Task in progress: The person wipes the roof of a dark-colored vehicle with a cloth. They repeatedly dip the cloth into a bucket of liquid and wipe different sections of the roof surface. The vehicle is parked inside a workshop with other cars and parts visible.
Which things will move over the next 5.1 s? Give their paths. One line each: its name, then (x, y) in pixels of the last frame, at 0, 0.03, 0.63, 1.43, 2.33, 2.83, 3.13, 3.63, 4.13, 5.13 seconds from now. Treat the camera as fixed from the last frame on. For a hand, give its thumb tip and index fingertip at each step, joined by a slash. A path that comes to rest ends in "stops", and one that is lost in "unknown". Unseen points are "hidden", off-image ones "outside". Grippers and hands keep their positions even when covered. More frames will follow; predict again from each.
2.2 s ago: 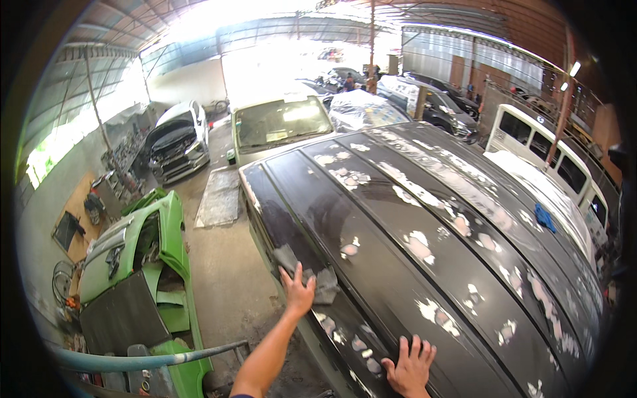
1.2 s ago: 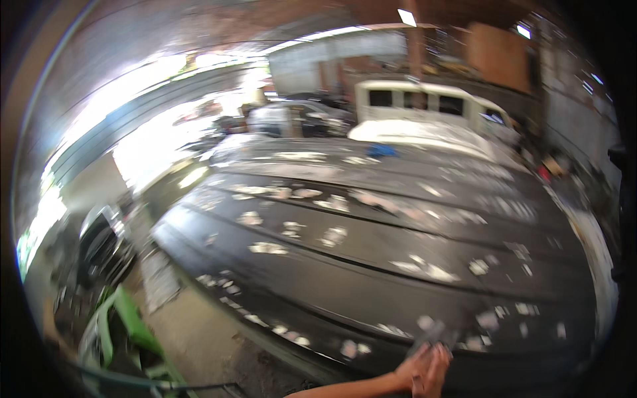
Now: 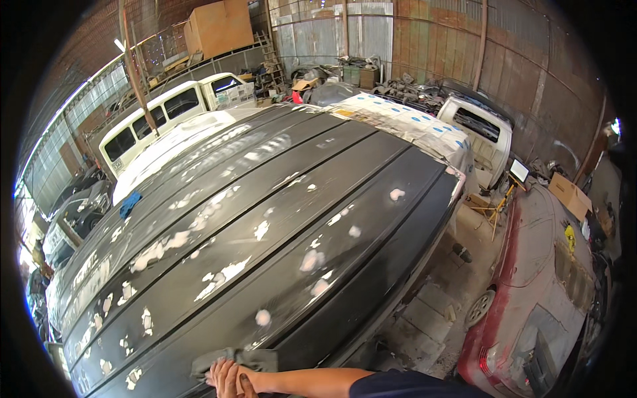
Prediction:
gray wiping cloth: (236, 362) (248, 356) (427, 200) (414, 219) (445, 179) (432, 169) (383, 149) (349, 134) (369, 143) (396, 223)
left hand: (240, 374)/(235, 365) (246, 369)/(241, 360) (319, 342)/(316, 331) (391, 273)/(394, 260) (408, 199)/(395, 189) (409, 206)/(391, 200) (410, 209)/(393, 200) (415, 216)/(397, 204) (410, 208)/(393, 196) (414, 310)/(405, 306)
right hand: (226, 394)/(210, 374) (235, 387)/(222, 366) (404, 198)/(412, 189) (401, 241)/(401, 227) (440, 194)/(440, 185) (422, 163)/(417, 157) (371, 136)/(368, 133) (339, 126)/(337, 122) (358, 136)/(359, 131) (401, 248)/(387, 231)

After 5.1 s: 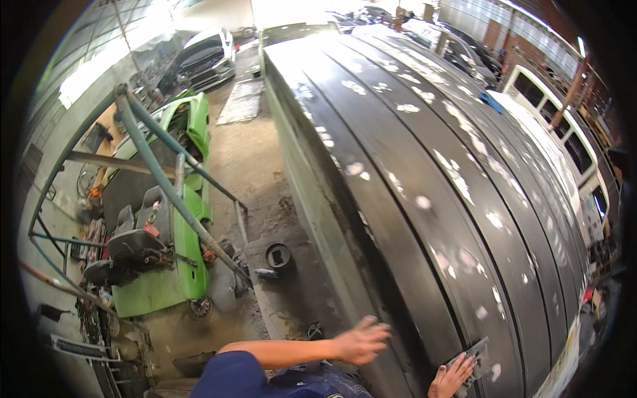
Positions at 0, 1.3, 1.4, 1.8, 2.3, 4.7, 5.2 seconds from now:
gray wiping cloth: (470, 364) (338, 125) (337, 122) (339, 121) (342, 121) hidden hidden
left hand: (372, 356)/(383, 348) (264, 342)/(260, 336) (261, 339)/(257, 334) (232, 303)/(231, 302) (227, 283)/(226, 282) (182, 174)/(186, 170) (237, 184)/(238, 184)
right hand: (443, 365)/(466, 354) (317, 142)/(322, 120) (317, 139)/(322, 118) (323, 138)/(327, 118) (331, 139)/(332, 119) unknown

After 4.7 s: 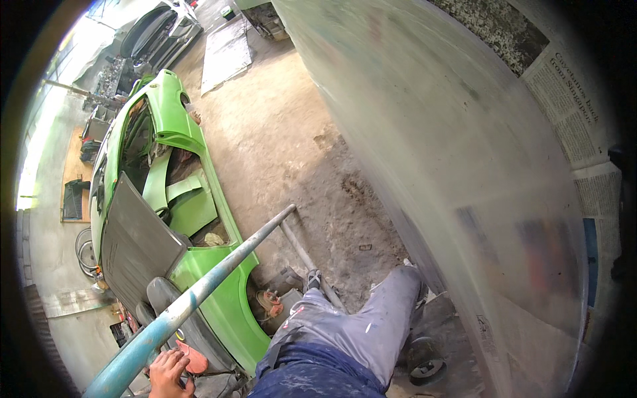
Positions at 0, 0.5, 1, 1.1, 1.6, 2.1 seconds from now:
gray wiping cloth: hidden hidden (539, 359) (475, 365) (444, 389) hidden
left hand: (190, 381)/(187, 365) (295, 267)/(294, 257) (277, 195)/(279, 185) (297, 196)/(297, 186) (342, 204)/(343, 201) (310, 205)/(309, 203)

